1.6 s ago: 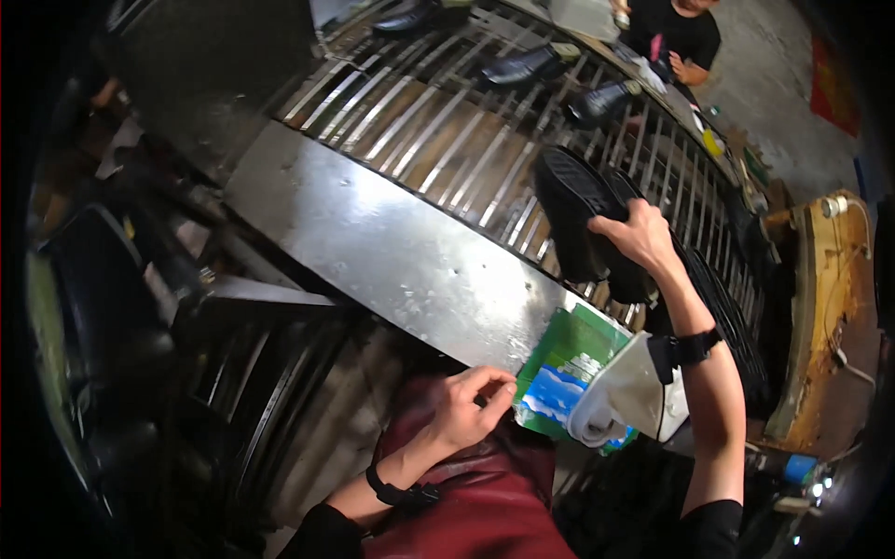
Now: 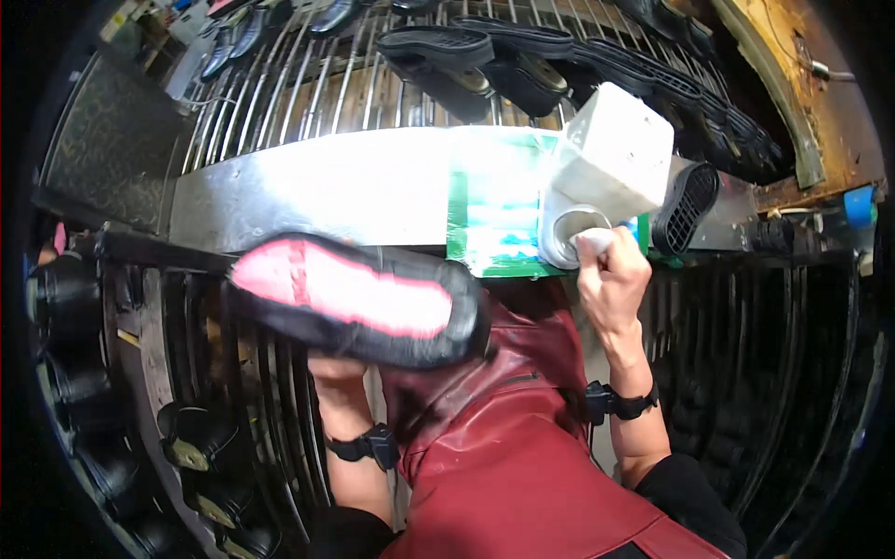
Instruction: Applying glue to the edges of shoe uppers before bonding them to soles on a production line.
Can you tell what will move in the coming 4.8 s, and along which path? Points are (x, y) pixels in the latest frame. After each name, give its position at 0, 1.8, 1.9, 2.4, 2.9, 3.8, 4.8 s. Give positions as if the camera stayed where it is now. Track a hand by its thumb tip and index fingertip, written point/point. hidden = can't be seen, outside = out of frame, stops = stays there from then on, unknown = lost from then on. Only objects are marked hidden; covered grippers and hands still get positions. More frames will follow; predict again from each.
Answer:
white-handled glue brush: (593, 242) (510, 345) (507, 407) (553, 342) (564, 288) (598, 253) (541, 405)
black leather shoe upper: (358, 300) (412, 258) (419, 267) (440, 298) (424, 198) (468, 264) (468, 299)
left hand: (354, 333)/(346, 292) (415, 285)/(416, 264) (415, 279)/(417, 254) (425, 267)/(429, 229) (424, 217)/(415, 162) (431, 330)/(418, 278) (421, 303)/(434, 269)
right hand: (588, 242)/(591, 238) (503, 348)/(501, 335) (508, 406)/(500, 397) (543, 345)/(542, 333) (551, 312)/(553, 275) (610, 240)/(596, 249) (527, 403)/(529, 390)

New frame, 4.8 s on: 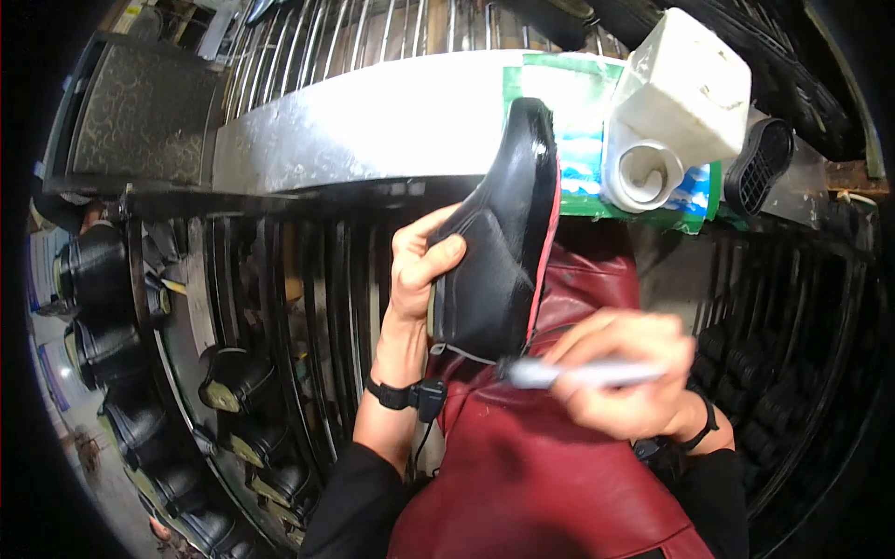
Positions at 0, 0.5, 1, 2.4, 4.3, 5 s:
white-handled glue brush: (580, 373) (621, 356) (673, 300) (687, 149) (557, 187) (566, 259)
black leather shoe upper: (501, 240) (493, 220) (499, 187) outside outside outside
black leather shoe upper: (235, 379) (235, 379) (235, 379) (235, 379) (475, 229) (476, 236)
left hand: (461, 243)/(479, 206) (445, 198)/(486, 197) (448, 175)/(480, 160) outside (463, 235)/(460, 221) (463, 225)/(464, 206)
right hand: (565, 368)/(569, 354) (605, 384)/(618, 344) (675, 334)/(667, 297) (720, 160)/(700, 152) (548, 181)/(550, 177) (555, 264)/(554, 261)

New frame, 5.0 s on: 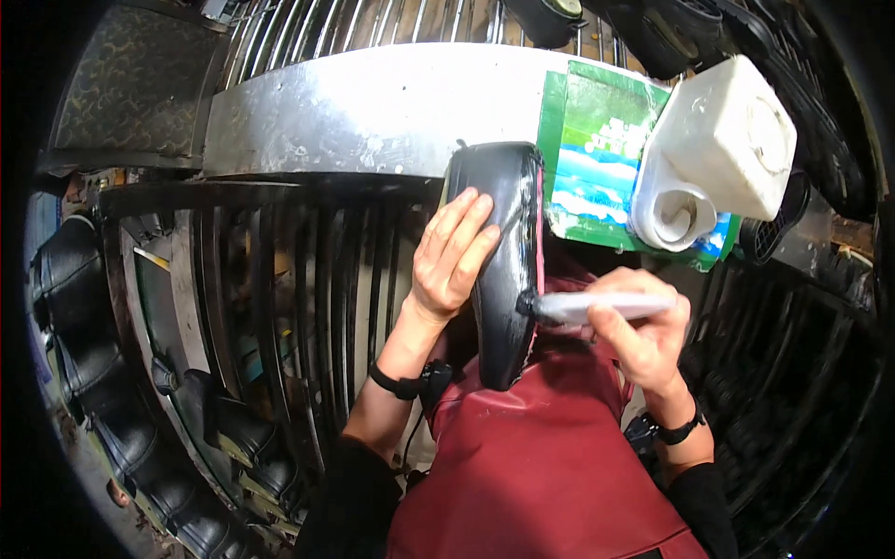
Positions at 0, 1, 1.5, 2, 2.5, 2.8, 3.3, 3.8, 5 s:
white-handled glue brush: (598, 305) (690, 353) (701, 229) (696, 244) (670, 320) (612, 406) (656, 412) (729, 254) (734, 235)
black leather shoe upper: (501, 259) (544, 222) (508, 100) (535, 271) (544, 269) (536, 255) (534, 254) (546, 214) outside
black leather shoe upper: (231, 419) (231, 419) (231, 419) (231, 419) (231, 419) (231, 419) (231, 419) (231, 419) (219, 401)
left hand: (486, 243)/(491, 225) (496, 177)/(508, 125) (491, 188)/(469, 96) (498, 316)/(499, 244) (497, 290)/(514, 238) (495, 245)/(515, 220) (484, 204)/(532, 205) (499, 213)/(517, 186) (234, 396)/(231, 417)
right hand: (588, 309)/(585, 303) (671, 389)/(690, 348) (717, 232)/(705, 221) (724, 233)/(705, 237) (675, 321)/(668, 309) (604, 411)/(613, 392) (641, 430)/(654, 405) (718, 269)/(722, 229) (757, 244)/(739, 220)

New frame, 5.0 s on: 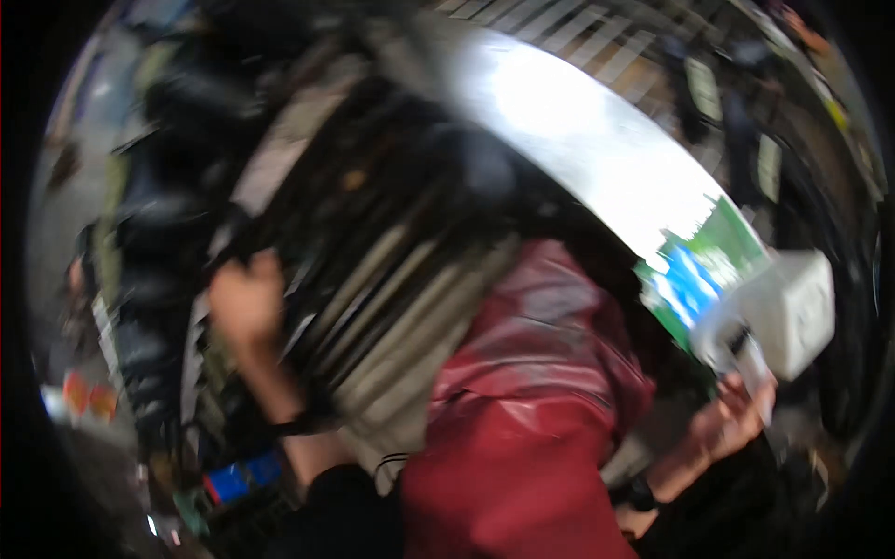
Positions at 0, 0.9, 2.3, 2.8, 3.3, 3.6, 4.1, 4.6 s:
white-handled glue brush: (751, 366) (711, 349) (612, 439) (683, 420) (722, 302) (735, 366) (734, 354) (674, 400)
black leather shoe upper: (240, 259) (635, 284) (622, 296) (652, 288) (686, 190) (682, 198) (677, 323) (668, 326)
left hand: (259, 265)/(237, 281) (585, 275)/(595, 261) (593, 263)/(622, 239) (622, 249)/(655, 211) (632, 232)/(673, 167) (599, 257)/(613, 181) (571, 344)/(595, 285) (587, 303)/(609, 277)
right hand: (765, 379)/(759, 358) (729, 346)/(716, 340) (606, 437)/(613, 428) (664, 427)/(684, 409) (715, 310)/(724, 296) (743, 365)/(739, 357) (755, 357)/(744, 350) (676, 400)/(671, 394)

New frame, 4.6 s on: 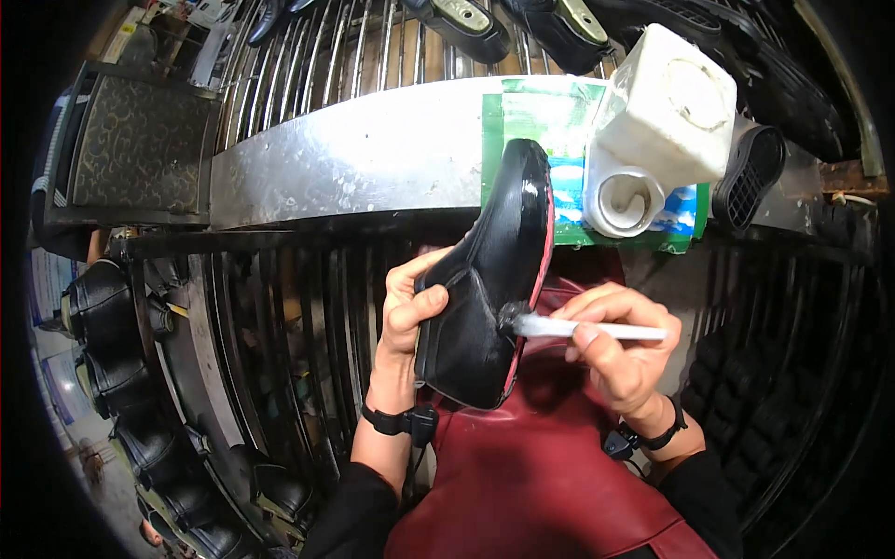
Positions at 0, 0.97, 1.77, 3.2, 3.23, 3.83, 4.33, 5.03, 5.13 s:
white-handled glue brush: (585, 328) (630, 318) (683, 204) (626, 229) (619, 230) (517, 158) (534, 249) (572, 324) (566, 360)
black leather shoe upper: (492, 279) (476, 235) (389, 39) (455, 36) stops
black leather shoe upper: (271, 482) (271, 482) (271, 482) (424, 311) (443, 293) (448, 255) (450, 262) (471, 266) (474, 261)
left hand: (445, 295)/(466, 248) (454, 218)/(462, 193) (404, 12)/(372, 16) (403, 319)/(394, 311) (421, 275)/(417, 278) (445, 256)/(439, 248) (439, 250)/(437, 235) (437, 241)/(439, 207) (434, 234)/(437, 197)
right hand: (584, 330)/(580, 323) (617, 331)/(611, 304) (718, 205)/(697, 198) (654, 212)/(638, 213) (643, 214)/(627, 215) (499, 153)/(504, 150) (532, 244)/(530, 238) (567, 325)/(560, 311) (551, 367)/(554, 345)

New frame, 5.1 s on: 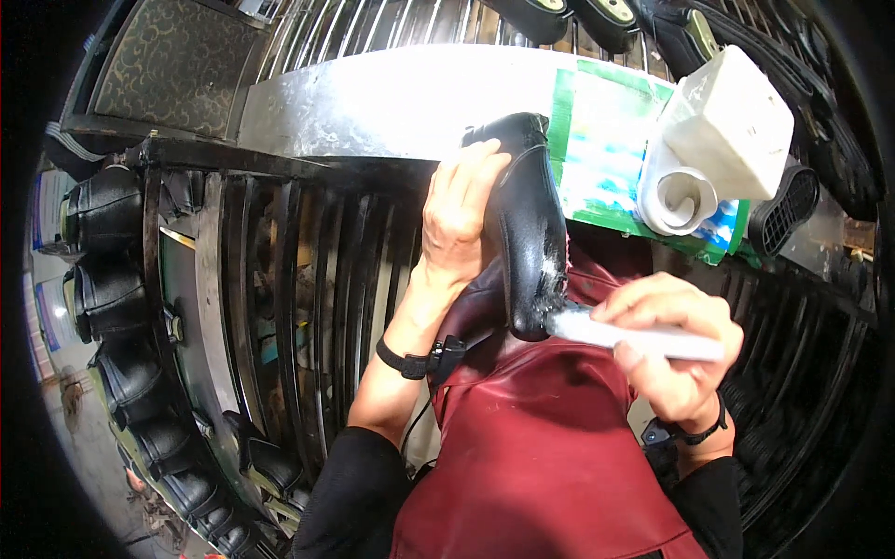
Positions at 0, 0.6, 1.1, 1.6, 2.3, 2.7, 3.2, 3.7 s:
white-handled glue brush: (629, 335) (652, 177) (696, 225) (705, 202) (614, 384) (626, 377) (649, 331) (700, 318)
black leather shoe upper: (529, 226) outside (625, 117) (686, 173) (606, 274) (510, 274) (506, 226) (538, 204)
left hand: (488, 192)/(501, 155) (500, 156)/(504, 77) (497, 266)/(493, 201) (504, 292)/(518, 226) (496, 212)/(521, 202) (492, 192)/(524, 182) (492, 169)/(519, 165) (486, 132)/(530, 122)
right hand: (613, 341)/(621, 318) (644, 193)/(652, 167) (704, 217)/(699, 214) (729, 193)/(709, 193) (604, 384)/(612, 368) (614, 378)/(628, 352) (628, 346)/(641, 321) (681, 361)/(694, 304)

